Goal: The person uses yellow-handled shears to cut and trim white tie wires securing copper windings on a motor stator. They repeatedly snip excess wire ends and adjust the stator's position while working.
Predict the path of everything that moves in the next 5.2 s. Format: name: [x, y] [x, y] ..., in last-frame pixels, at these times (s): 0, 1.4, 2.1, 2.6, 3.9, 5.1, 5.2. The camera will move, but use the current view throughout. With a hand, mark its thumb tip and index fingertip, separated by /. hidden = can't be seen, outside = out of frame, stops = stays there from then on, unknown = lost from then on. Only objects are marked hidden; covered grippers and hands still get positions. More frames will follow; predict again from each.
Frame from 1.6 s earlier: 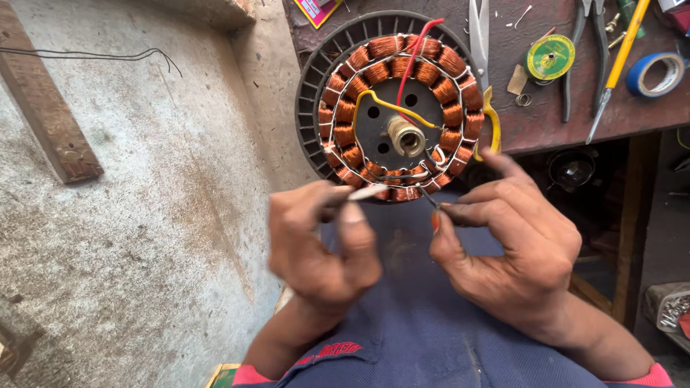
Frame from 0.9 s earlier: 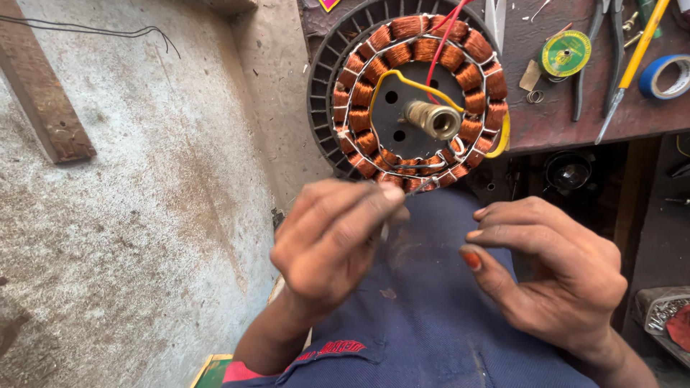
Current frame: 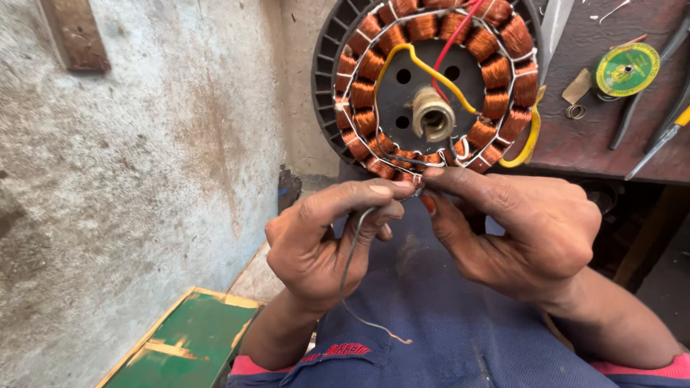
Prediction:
motor stator with copper windings: [436, 86] [444, 100] [443, 92] [440, 93] [443, 96] [439, 90] [439, 90]
yellow-handled shears: [542, 78] [542, 78] [542, 78] [542, 78] [542, 78] [563, 111] [585, 114]
thin black lead wire: [347, 264] [360, 221] [355, 228] [338, 249] [354, 217] [342, 216] [342, 214]
left hand: [383, 199]/[376, 183] [396, 194]/[376, 170] [395, 203]/[385, 178] [391, 204]/[376, 178] [343, 189]/[354, 164] [393, 200]/[390, 175] [394, 196]/[389, 172]
right hand: [435, 187]/[440, 165] [430, 200]/[449, 181] [425, 188]/[440, 169] [406, 191]/[415, 171] [425, 192]/[442, 179] [554, 142]/[550, 135] [565, 164]/[568, 145]

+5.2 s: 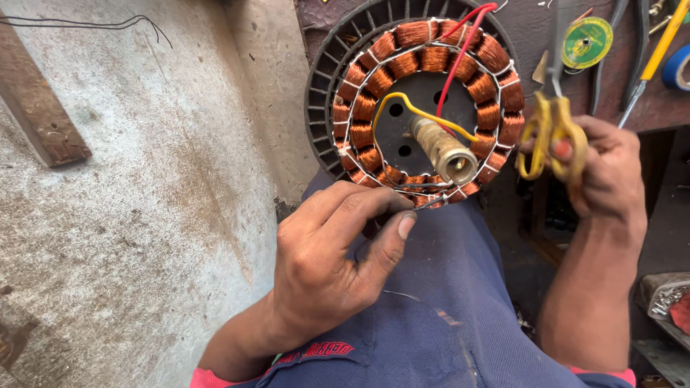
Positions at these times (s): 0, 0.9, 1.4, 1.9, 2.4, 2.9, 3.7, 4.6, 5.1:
yellow-handled shears: [554, 92] [512, 186] [495, 181] [489, 171] [496, 165] [493, 169] stops
thin black lead wire: [364, 248] [382, 277] [355, 245] [359, 229] [361, 231] [395, 256] [396, 261] [388, 293] [382, 292]
left hand: [409, 218]/[399, 197] [414, 223]/[403, 194] [418, 220]/[408, 201] [413, 218]/[397, 195] [415, 214]/[406, 191] [413, 211]/[408, 185] [412, 206]/[406, 195] [417, 208]/[412, 182] [415, 209]/[413, 183]
right hand: [549, 140]/[546, 121] [507, 211]/[571, 152] [504, 205]/[556, 139] [513, 204]/[576, 118] [516, 200]/[583, 119] [511, 196]/[596, 128] [516, 195]/[614, 146] [512, 198]/[601, 146] [511, 198]/[599, 149]

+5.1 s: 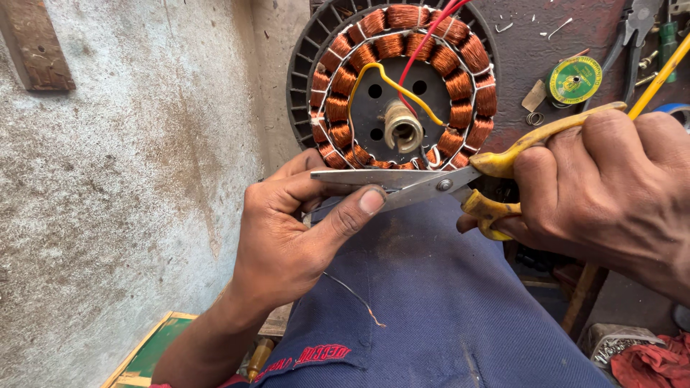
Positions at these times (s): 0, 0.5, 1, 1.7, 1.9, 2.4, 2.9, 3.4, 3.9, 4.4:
thin black lead wire: [328, 275] [335, 279] [338, 276] [350, 281] [347, 281] [344, 285] [344, 282] [349, 278] [352, 287] [356, 269]
left hand: [377, 199]/[381, 176] [373, 201]/[370, 178] [383, 211]/[387, 183] [386, 218]/[392, 191] [379, 215]/[389, 191] [379, 209]/[389, 187] [372, 216]/[378, 193] [380, 217]/[386, 195] [377, 217]/[391, 194] [375, 216]/[381, 198]
right hand: [475, 213]/[564, 181] [475, 207]/[562, 169] [473, 208]/[568, 177] [477, 193]/[562, 171] [488, 174]/[561, 168] [517, 167]/[563, 170] [508, 177]/[552, 163] [474, 210]/[548, 151] [475, 205]/[552, 159] [474, 197]/[550, 155]

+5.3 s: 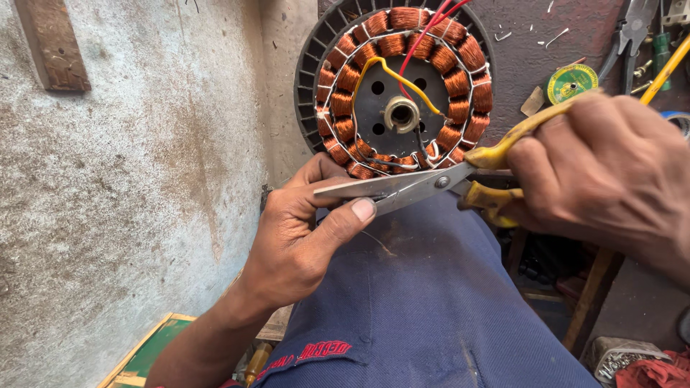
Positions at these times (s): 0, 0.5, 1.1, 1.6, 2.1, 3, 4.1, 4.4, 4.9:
motor stator with copper windings: [403, 96] [411, 101] [410, 102] [415, 106] [421, 107] [425, 110] [416, 103] stops
yellow-handled shears: [460, 177] [595, 207] hidden hidden hidden hidden hidden hidden hidden
thin black lead wire: [367, 234] [320, 226] [399, 197] [312, 187] [321, 172] hidden hidden hidden hidden
left hand: [366, 210]/[383, 195] [373, 216]/[376, 192] [383, 212]/[385, 203] [385, 210]/[405, 226] [383, 218]/[404, 209] [391, 217]/[395, 193] [406, 181]/[396, 157] [404, 183]/[395, 153] [405, 185]/[407, 155]
right hand: [485, 181]/[548, 155] [545, 213]/[590, 198] [463, 149]/[491, 121] [429, 202]/[444, 184] [425, 205]/[445, 196] [426, 208]/[449, 206] [436, 198]/[435, 154] [441, 196]/[435, 148] [458, 181]/[442, 155]

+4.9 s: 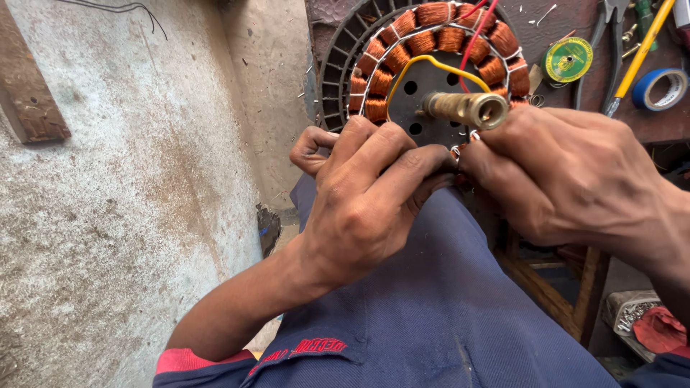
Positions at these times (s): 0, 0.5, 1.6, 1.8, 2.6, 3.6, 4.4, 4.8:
yellow-handled shears: hidden hidden hidden hidden hidden [466, 210] [535, 196] [496, 212]
thin black lead wire: hidden hidden hidden hidden [470, 195] [471, 194] [398, 212] [361, 221]
left hand: [444, 179]/[447, 149] [455, 187]/[450, 161] [435, 198]/[473, 171] [437, 205]/[468, 173] [438, 199]/[449, 182] [435, 213]/[450, 184] [436, 205]/[437, 184] [408, 215]/[404, 192]
right hand: [487, 167]/[471, 143] [490, 179]/[488, 155] [480, 201]/[499, 190] [472, 205]/[494, 188] [480, 133]/[497, 118] [426, 232]/[473, 203] [464, 223]/[494, 198] [473, 230]/[528, 184]

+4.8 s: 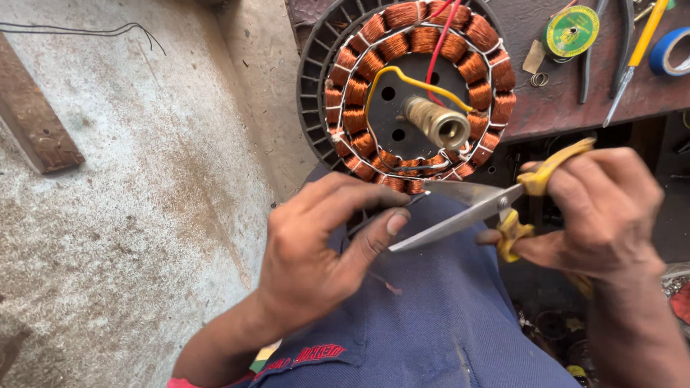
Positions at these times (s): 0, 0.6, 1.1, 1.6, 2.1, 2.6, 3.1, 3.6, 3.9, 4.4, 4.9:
yellow-handled shears: [503, 202] [515, 163] [508, 169] [505, 160] [505, 166] [504, 167] [501, 171] [497, 174] [494, 176] [490, 174] [501, 176]
thin black lead wire: [356, 230] [382, 298] [378, 292] [374, 285] [358, 294] [339, 216] [339, 212] [365, 294] [343, 219] [343, 218] [352, 224]
left hand: [402, 219]/[397, 196] [403, 215]/[406, 174] [414, 214]/[383, 161] [411, 189]/[366, 108] [408, 188]/[338, 66] [406, 193]/[334, 70] [406, 192]/[348, 76] [414, 193]/[346, 76] [411, 195]/[337, 72] [410, 197]/[343, 77] [407, 209]/[329, 134]
right hand: [481, 221]/[535, 171] [524, 187]/[562, 124] [533, 183]/[555, 121] [517, 181]/[561, 113] [520, 181]/[555, 113] [542, 193]/[546, 113] [541, 203]/[548, 116] [518, 220]/[548, 127] [522, 223]/[563, 145] [530, 205]/[569, 155] [529, 188]/[591, 154]

